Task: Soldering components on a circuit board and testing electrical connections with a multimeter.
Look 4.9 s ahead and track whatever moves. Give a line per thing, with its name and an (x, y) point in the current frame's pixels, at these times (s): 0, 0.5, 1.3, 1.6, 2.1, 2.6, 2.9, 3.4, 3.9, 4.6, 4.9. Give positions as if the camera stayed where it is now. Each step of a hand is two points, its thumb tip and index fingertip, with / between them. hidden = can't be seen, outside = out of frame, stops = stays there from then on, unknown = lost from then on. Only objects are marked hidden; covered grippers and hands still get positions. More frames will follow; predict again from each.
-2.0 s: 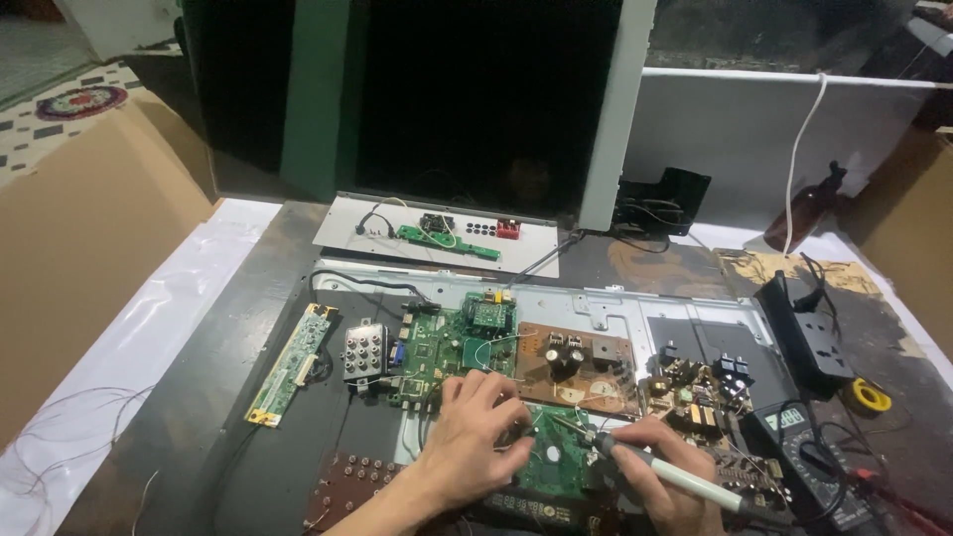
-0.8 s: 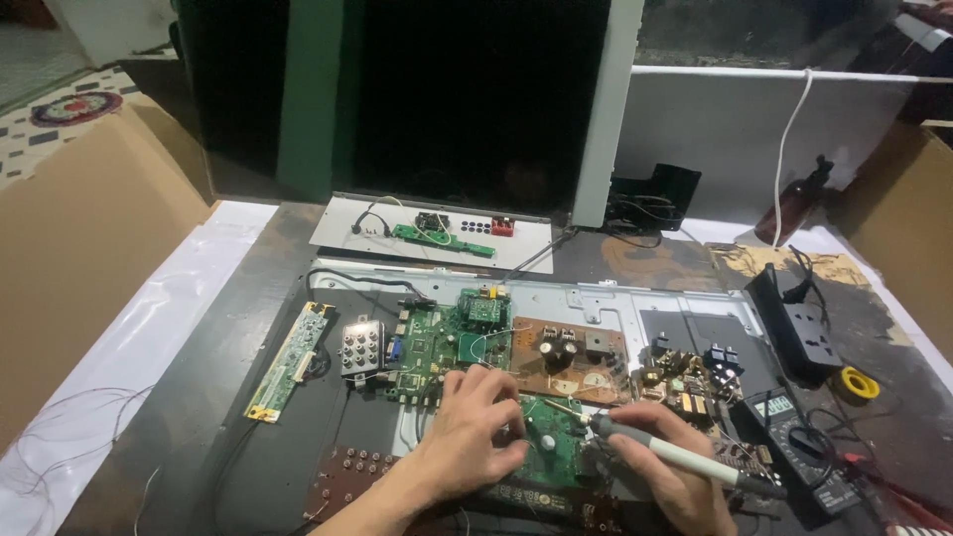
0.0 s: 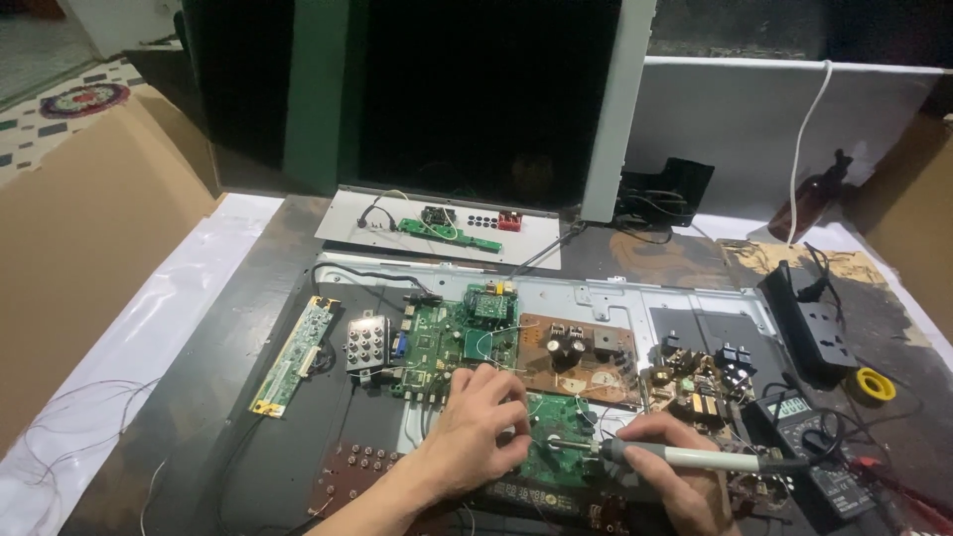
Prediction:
left hand: (528, 437)/(517, 437) (529, 437)/(520, 437) (528, 436)/(517, 437) (528, 435)/(516, 436) (528, 435)/(517, 436) (528, 434)/(517, 436) (527, 434)/(516, 435) (527, 435)/(517, 436) (527, 433)/(516, 435) (520, 409)/(515, 412) (521, 413)/(514, 414)
right hand: (632, 449)/(621, 443) (628, 447)/(619, 447) (632, 446)/(624, 447) (630, 447)/(621, 445) (632, 445)/(623, 445) (631, 446)/(622, 446) (630, 447)/(623, 448) (630, 447)/(621, 447) (630, 446)/(621, 447) (625, 434)/(617, 420) (621, 434)/(615, 423)

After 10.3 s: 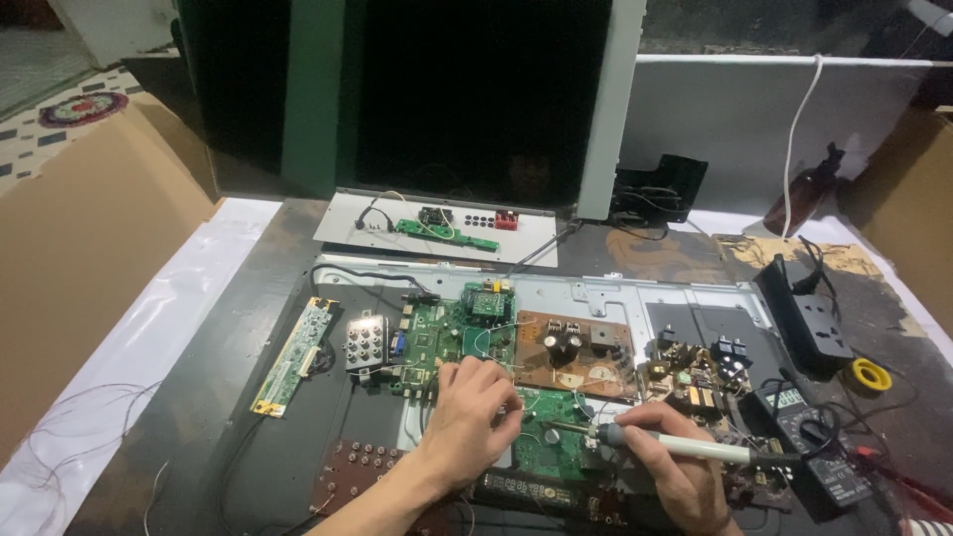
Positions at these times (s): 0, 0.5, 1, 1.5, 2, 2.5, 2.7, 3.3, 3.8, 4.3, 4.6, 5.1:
left hand: (518, 409)/(514, 411) (521, 432)/(515, 430) stops

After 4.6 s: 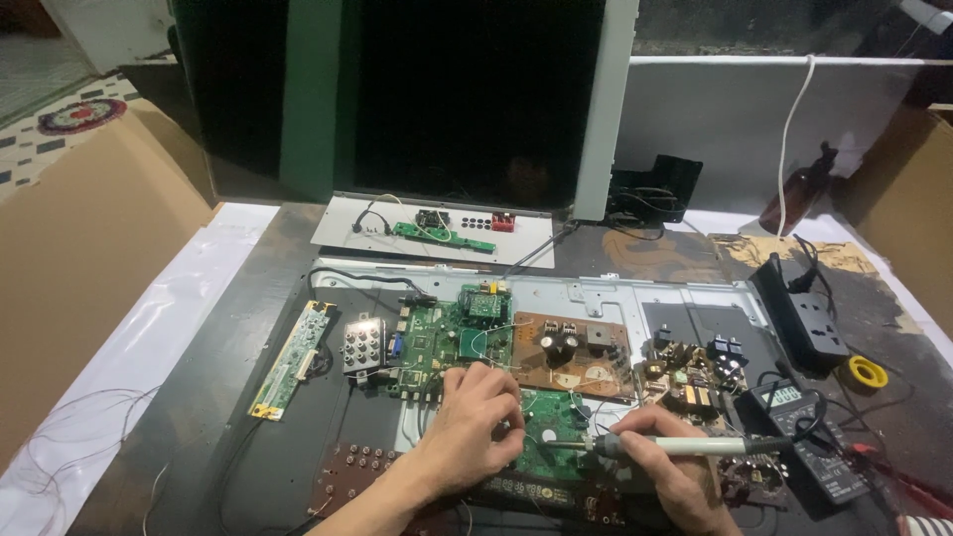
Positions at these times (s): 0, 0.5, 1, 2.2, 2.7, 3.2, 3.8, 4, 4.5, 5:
left hand: (521, 429)/(514, 432) (521, 428)/(512, 432) (520, 431)/(513, 432) (518, 406)/(511, 407) stops
right hand: (630, 433)/(617, 442) (630, 431)/(616, 438) (630, 431)/(615, 438) (618, 421)/(606, 416) stops

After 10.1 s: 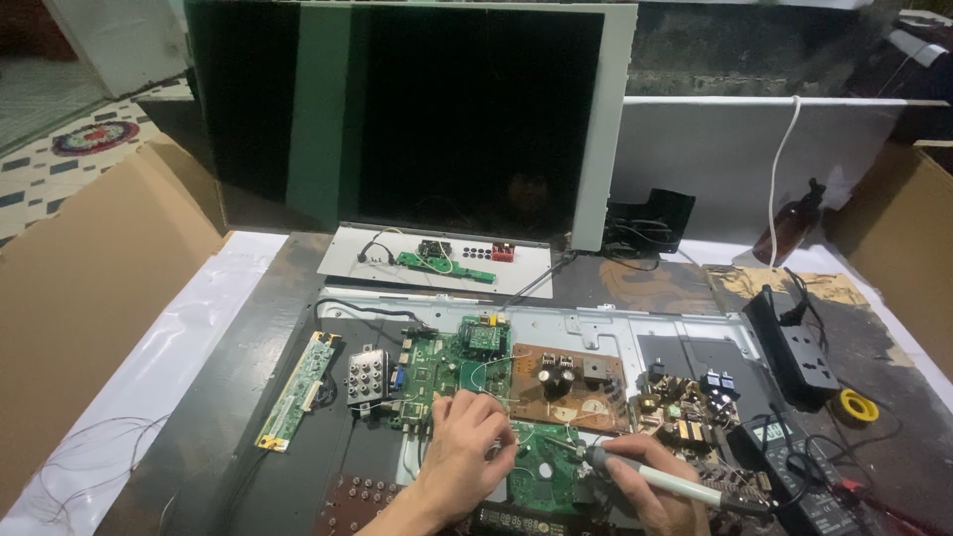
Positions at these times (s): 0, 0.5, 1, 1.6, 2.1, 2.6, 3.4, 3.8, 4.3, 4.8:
left hand: (514, 442)/(507, 446) (513, 443)/(507, 446) (515, 443)/(508, 445) (513, 442)/(508, 445) (513, 443)/(508, 445) (513, 442)/(507, 445) (522, 460)/(514, 455) (520, 468)/(511, 465) stops
right hand: (616, 458)/(603, 454) (615, 453)/(602, 451) (615, 454)/(602, 451) (613, 453)/(601, 448) (613, 453)/(602, 448) (611, 456)/(598, 449) (622, 464)/(606, 466) stops

